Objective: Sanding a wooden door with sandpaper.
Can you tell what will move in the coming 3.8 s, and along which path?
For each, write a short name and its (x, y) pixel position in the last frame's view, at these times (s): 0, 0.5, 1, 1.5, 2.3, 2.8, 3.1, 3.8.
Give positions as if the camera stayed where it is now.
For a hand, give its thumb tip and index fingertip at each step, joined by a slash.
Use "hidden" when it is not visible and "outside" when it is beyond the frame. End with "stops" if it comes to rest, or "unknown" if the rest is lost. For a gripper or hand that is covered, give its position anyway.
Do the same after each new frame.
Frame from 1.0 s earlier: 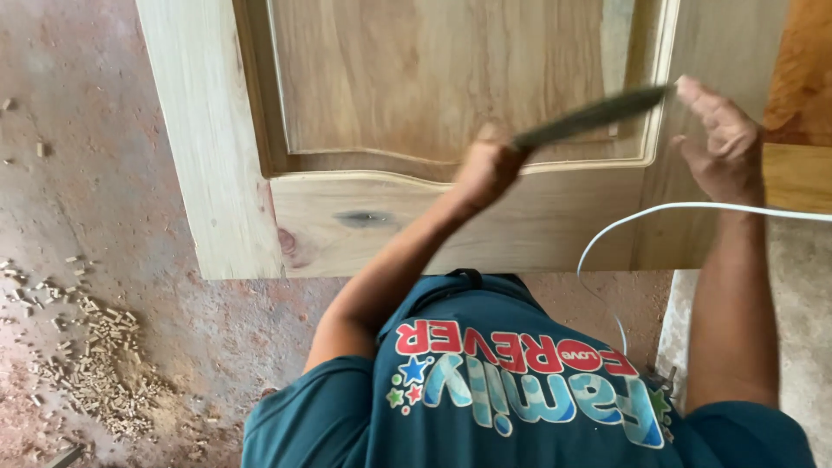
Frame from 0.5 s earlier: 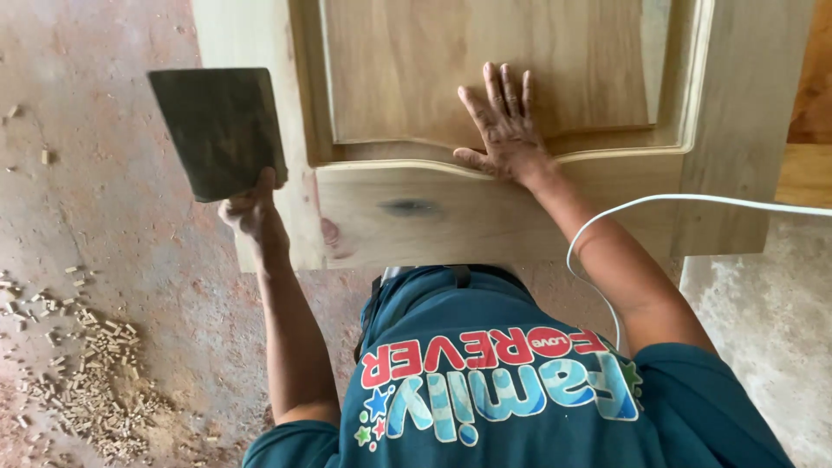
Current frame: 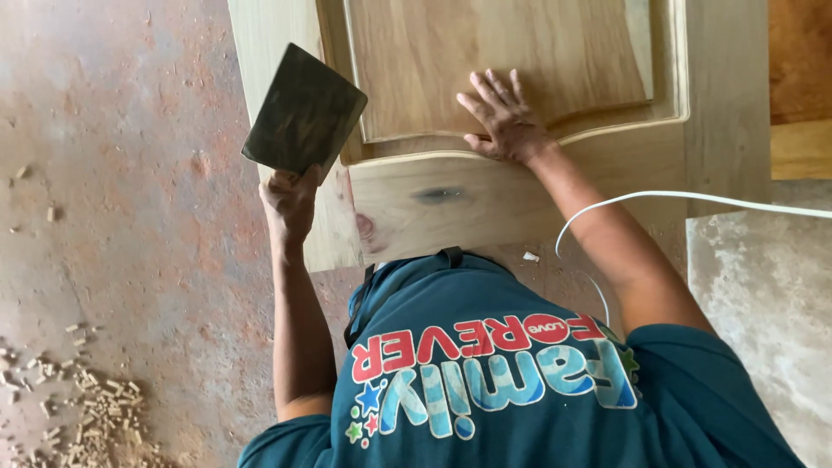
dark folded sandpaper sheet: (306, 112) (318, 118) (313, 97) (378, 112) (523, 87) (539, 87) (567, 79) (583, 77)
left hand: (311, 172)/(307, 185) (310, 171)/(310, 170) (316, 149)/(318, 154) (361, 154)/(361, 157) (494, 124)/(497, 126) (516, 125)/(515, 112) (530, 119)/(508, 129) (547, 118)/(519, 119)
right hand: (467, 138)/(462, 92) (546, 127)/(578, 86) (507, 128)/(570, 77) (493, 134)/(550, 82) (628, 140)/(648, 128) (622, 139)/(641, 122) (666, 147)/(713, 148) (685, 148)/(723, 143)

